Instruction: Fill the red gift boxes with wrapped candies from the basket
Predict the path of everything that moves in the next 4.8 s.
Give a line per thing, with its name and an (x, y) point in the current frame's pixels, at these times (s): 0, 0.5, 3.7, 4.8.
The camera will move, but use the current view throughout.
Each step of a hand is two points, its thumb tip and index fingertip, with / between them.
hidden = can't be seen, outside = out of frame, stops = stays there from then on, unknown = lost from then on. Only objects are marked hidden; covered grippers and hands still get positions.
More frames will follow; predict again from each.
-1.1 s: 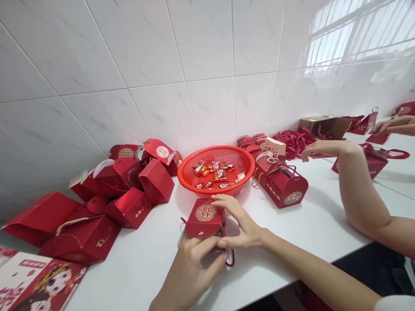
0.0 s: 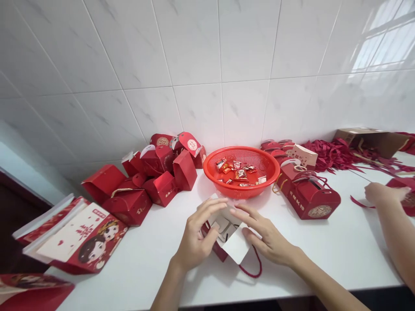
red gift box with cord handle: (225, 233) (224, 231) (227, 220) (227, 220)
left hand: (214, 224)/(229, 207) (208, 239)/(212, 210) (201, 224)/(198, 215) (231, 159)/(228, 155)
right hand: (245, 229)/(230, 211) (243, 231)/(235, 207) (241, 161)/(240, 157) (241, 157)/(243, 161)

